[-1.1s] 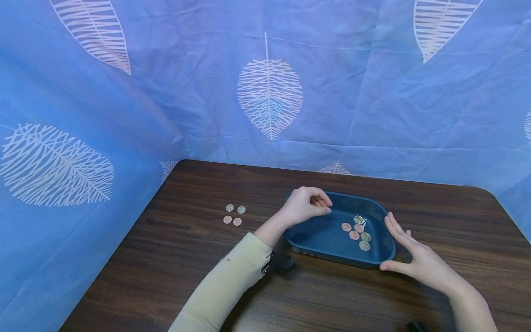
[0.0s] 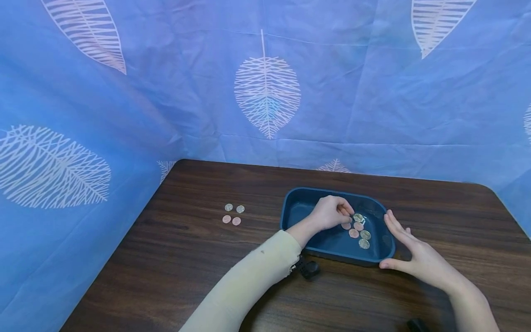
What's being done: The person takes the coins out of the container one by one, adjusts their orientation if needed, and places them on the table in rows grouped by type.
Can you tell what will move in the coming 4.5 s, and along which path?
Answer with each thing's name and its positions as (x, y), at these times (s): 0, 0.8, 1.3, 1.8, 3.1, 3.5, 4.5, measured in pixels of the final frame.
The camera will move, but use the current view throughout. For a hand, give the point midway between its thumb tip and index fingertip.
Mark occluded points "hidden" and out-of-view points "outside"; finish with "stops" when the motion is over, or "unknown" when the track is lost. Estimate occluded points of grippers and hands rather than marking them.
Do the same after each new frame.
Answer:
copper coin: (346, 225) (347, 227) (345, 232) (345, 232) (347, 219) (307, 205) (251, 224)
left hand: (358, 217) (355, 227) (353, 232) (353, 233) (357, 216) (316, 201) (260, 221)

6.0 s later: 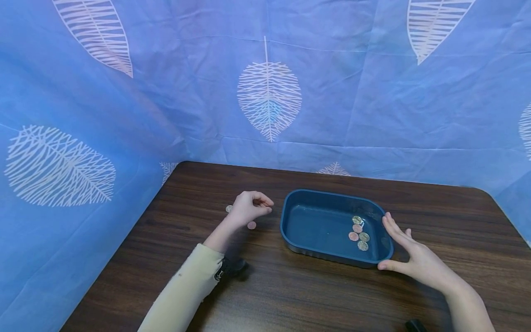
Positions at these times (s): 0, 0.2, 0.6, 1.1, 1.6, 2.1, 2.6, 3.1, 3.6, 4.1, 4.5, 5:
copper coin: (353, 236) (353, 236) (353, 236) (353, 236) (353, 236) (353, 236) (354, 237) (353, 239) (355, 236) (361, 229) (337, 214) (280, 208)
left hand: (278, 207) (291, 205) (324, 208) (362, 215) (376, 223) (368, 233) (364, 238) (362, 240) (364, 236) (371, 225) (346, 209) (289, 203)

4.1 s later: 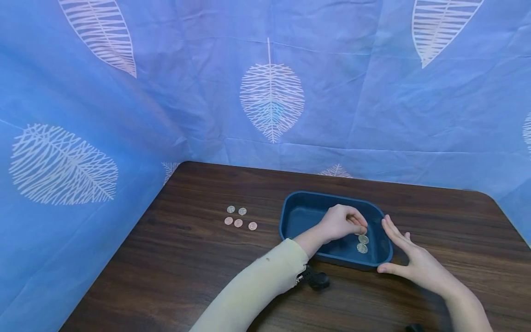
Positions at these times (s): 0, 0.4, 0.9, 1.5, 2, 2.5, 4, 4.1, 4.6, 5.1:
copper coin: (363, 232) (338, 216) (281, 209) (266, 225) stops
left hand: (372, 228) (347, 212) (290, 205) (274, 222) (271, 224) (272, 223) (376, 222) (380, 225) (377, 242) (373, 247)

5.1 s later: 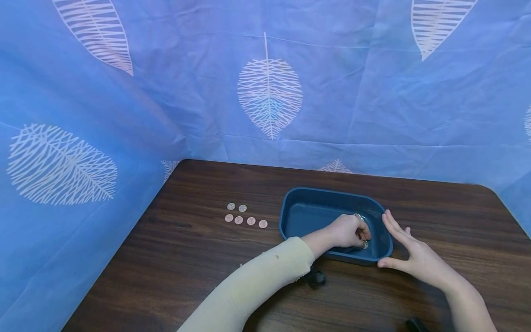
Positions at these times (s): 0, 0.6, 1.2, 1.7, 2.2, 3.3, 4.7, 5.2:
gold coin: (364, 244) (362, 247) (362, 250) (356, 251) (354, 248) (353, 249) (296, 201) (259, 203)
left hand: (373, 242) (371, 245) (370, 251) (369, 252) (365, 248) (365, 247) (304, 198) (267, 200)

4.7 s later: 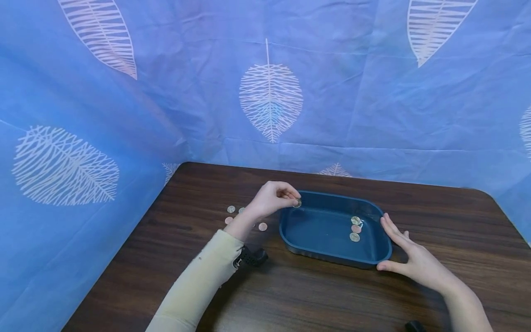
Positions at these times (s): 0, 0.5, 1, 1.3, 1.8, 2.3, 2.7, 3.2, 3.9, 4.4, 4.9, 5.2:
gold coin: (296, 203) (260, 205) (255, 212) stops
left hand: (304, 200) (268, 202) (262, 208) (262, 209) (263, 209) (272, 198) (308, 197) (356, 209) (365, 232) (365, 239) (362, 242) (362, 243)

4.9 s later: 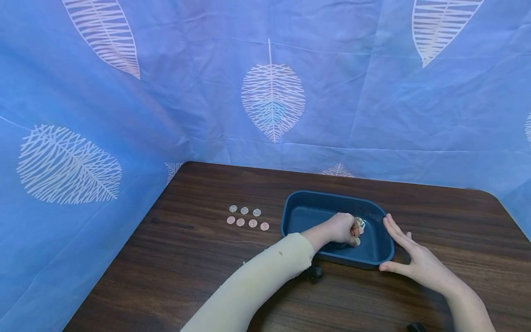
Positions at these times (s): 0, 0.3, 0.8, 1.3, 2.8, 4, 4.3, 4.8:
gold coin: (356, 242) (356, 242) (356, 242) (355, 240) (270, 209) (268, 215) stops
left hand: (364, 243) (364, 244) (364, 242) (366, 239) (278, 205) (276, 212) (276, 210) (292, 196)

